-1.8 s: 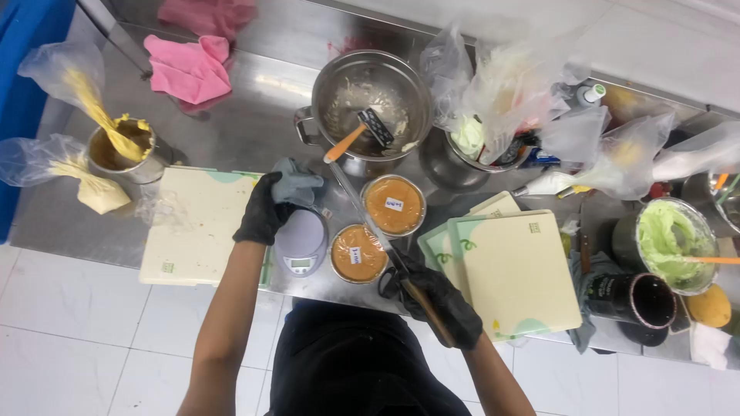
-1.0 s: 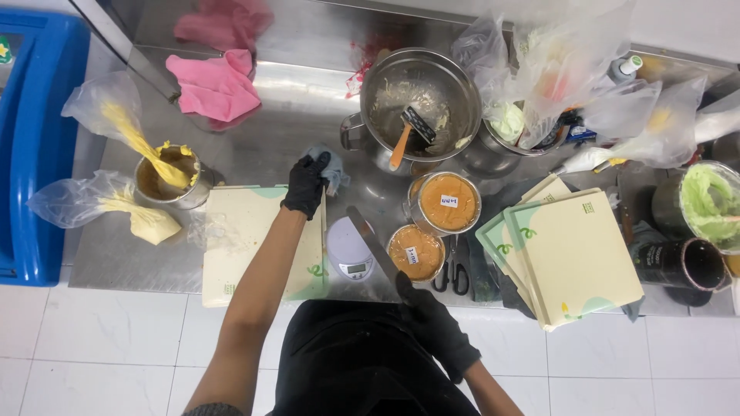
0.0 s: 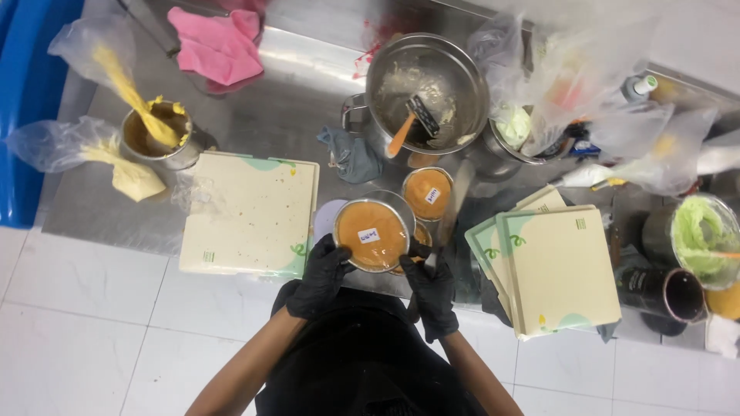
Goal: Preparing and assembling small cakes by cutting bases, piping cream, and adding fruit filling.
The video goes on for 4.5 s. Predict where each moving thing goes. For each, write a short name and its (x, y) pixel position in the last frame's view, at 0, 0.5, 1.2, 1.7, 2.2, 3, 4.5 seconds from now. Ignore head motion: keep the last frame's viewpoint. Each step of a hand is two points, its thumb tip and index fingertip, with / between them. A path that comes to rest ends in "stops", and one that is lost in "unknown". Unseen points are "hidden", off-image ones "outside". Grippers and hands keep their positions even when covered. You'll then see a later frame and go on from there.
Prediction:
long knife with wooden handle: (441, 240) (342, 229) (268, 238) (304, 248) (202, 322) (284, 273) (260, 236)
round metal cake tin: (373, 233) (290, 254) (189, 253) (217, 259) (245, 259) (245, 259) (258, 250)
small round sponge cake: (371, 235) (290, 256) (187, 253) (216, 261) (245, 259) (245, 259) (260, 249)
clear plastic wrap with white label: (369, 235) (280, 260) (143, 259) (177, 267) (213, 288) (142, 256) (7, 269)
left hand: (348, 251)/(351, 238) (281, 280)/(285, 270) (193, 273)/(202, 267) (207, 267)/(215, 262) (259, 286)/(266, 275) (199, 236)/(197, 214) (283, 272)/(270, 232)
right hand: (408, 258)/(413, 244) (348, 252)/(345, 243) (243, 267)/(251, 249) (283, 272)/(288, 276) (209, 343)/(201, 326) (302, 301)/(285, 270) (253, 249)/(254, 225)

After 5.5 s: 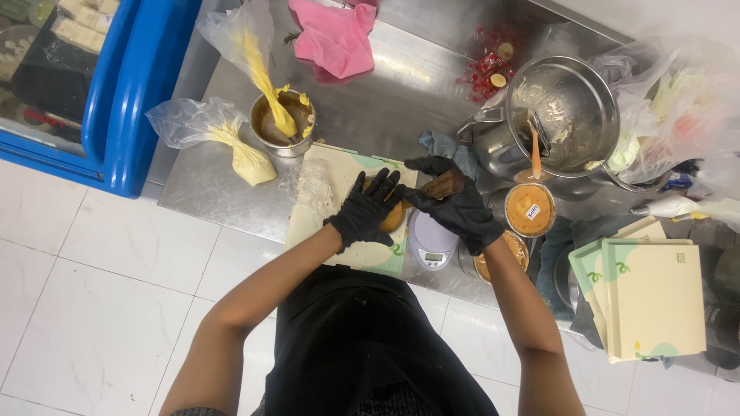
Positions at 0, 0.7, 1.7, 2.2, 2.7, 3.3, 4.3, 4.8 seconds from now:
long knife with wooden handle: (425, 191) (423, 193) (421, 179) (431, 197) (427, 212) (420, 215) (432, 233) (443, 234)
left hand: (395, 223)/(391, 176) (394, 232)/(381, 169) (383, 243)/(397, 179) (368, 254)/(401, 204) (402, 239)/(401, 192) (385, 235)/(405, 209) (394, 234)/(399, 201) (392, 237)/(402, 212)
right hand: (408, 190)/(420, 169) (406, 177)/(418, 178) (397, 174)/(415, 182) (421, 180)/(430, 183) (415, 197)/(429, 197) (410, 204)/(423, 203) (416, 222)/(430, 219) (448, 220)/(452, 218)

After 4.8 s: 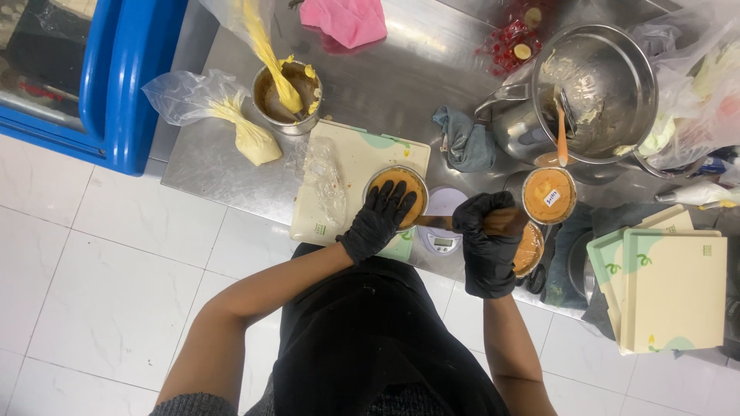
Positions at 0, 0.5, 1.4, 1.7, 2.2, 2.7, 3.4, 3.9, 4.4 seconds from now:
long knife with wooden handle: (457, 222) (459, 223) (415, 184) (414, 187) (429, 189) (461, 200) (438, 186) (441, 185) (433, 186)
round metal cake tin: (395, 196) (397, 197) (387, 189) (387, 191) (391, 197) (395, 157) (397, 90) stops
left hand: (401, 222)/(413, 196) (406, 226)/(410, 194) (383, 199)/(365, 165) (400, 229)/(385, 191) (387, 228)/(384, 212) (387, 186)/(377, 177) (362, 117)/(346, 96) (412, 184)/(412, 183) (405, 185)/(413, 182)
right hand: (463, 207)/(467, 206) (465, 211)/(474, 210) (397, 190)/(411, 187) (403, 192)/(412, 181) (413, 191)/(427, 181) (443, 190)/(442, 186) (424, 186)/(427, 189) (424, 185)/(424, 185) (417, 189)/(416, 182)

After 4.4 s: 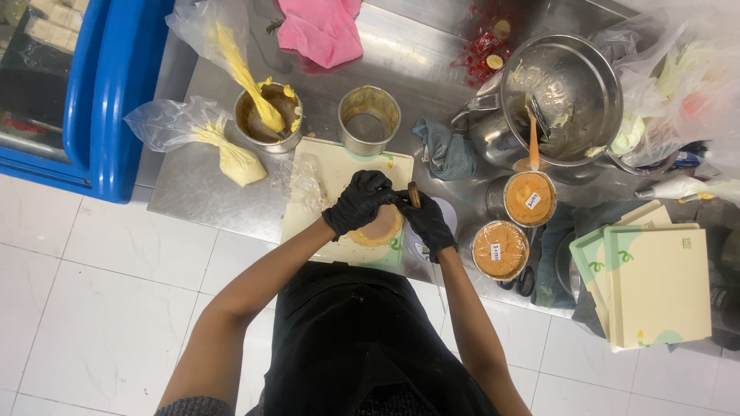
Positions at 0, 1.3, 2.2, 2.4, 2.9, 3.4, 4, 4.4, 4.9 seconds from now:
long knife with wooden handle: (415, 200) (399, 197) (438, 217) (440, 219) (446, 223) (449, 228) (484, 230) (462, 223) (380, 201)
small round sponge cake: (375, 220) (367, 211) (367, 181) (367, 181) (367, 181) (367, 181) (372, 186) (347, 167) (349, 183)
round parchment liner: (376, 222) (356, 213) (376, 90) (383, 93) (367, 93) (370, 107) stops
left hand: (385, 200)/(392, 197) (345, 189)/(351, 184) (386, 108)/(387, 103) (378, 69)/(355, 36) (359, 69)/(357, 64) (370, 100)/(378, 93) (378, 230)/(398, 171) (354, 172)/(343, 129) (346, 175)/(322, 159)
right hand: (400, 204)/(399, 197) (379, 205)/(410, 183) (421, 212)/(442, 193) (422, 214)/(443, 195) (427, 216)/(445, 200) (429, 222)/(447, 206) (496, 256)/(499, 238) (460, 246)/(460, 225) (387, 265)/(399, 228)

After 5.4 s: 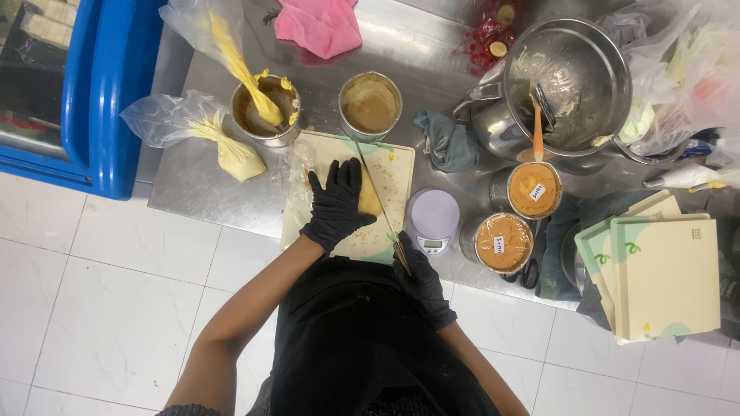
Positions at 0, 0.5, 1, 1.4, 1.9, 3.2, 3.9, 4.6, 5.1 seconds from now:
long knife with wooden handle: (380, 205) (380, 210) (380, 216) (384, 226) (385, 224) stops
right hand: (397, 263)/(403, 239) (400, 270)/(401, 241) (400, 276)/(401, 246) (404, 284)/(404, 257) (404, 283)/(404, 255) (400, 269)/(403, 243) (405, 280)/(408, 251) (404, 278)/(404, 246) (403, 274)/(403, 245)

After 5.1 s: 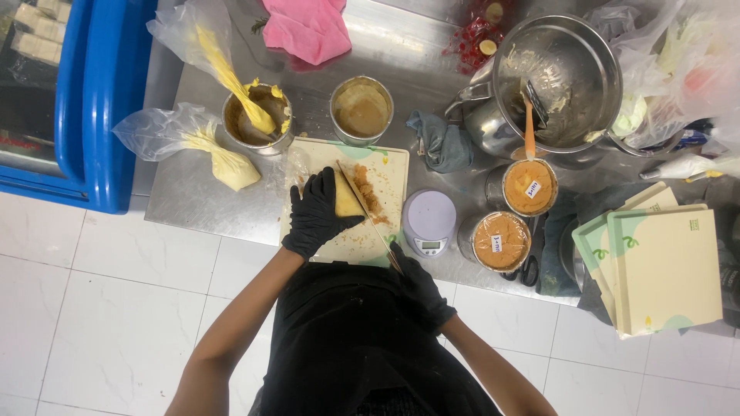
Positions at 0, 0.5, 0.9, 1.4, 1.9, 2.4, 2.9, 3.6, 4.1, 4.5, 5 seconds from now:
long knife with wooden handle: (371, 218) (376, 225) (375, 223) (382, 209) (360, 219) (366, 219) (394, 211) (357, 198) (361, 198) (364, 214) (360, 211)
small round sponge cake: (341, 195) (341, 194) (340, 193) (349, 193) (347, 192) (348, 192) (359, 201) (337, 203) (332, 196) stops
left hand: (361, 223)/(327, 169) (361, 221)/(326, 167) (359, 220)/(325, 165) (366, 215)/(336, 163) (358, 222)/(323, 160) (355, 225)/(328, 156) (354, 196)/(327, 159) (331, 214)/(312, 191) (334, 185)/(306, 164) stops
right hand: (392, 272)/(391, 243) (391, 268)/(391, 246) (392, 266)/(395, 240) (401, 260)/(402, 236) (391, 278)/(386, 251) (391, 280)/(389, 256) (403, 267)/(410, 240) (375, 242)/(380, 214) (377, 249)/(381, 219) (387, 274)/(386, 247) (385, 274)/(388, 245)

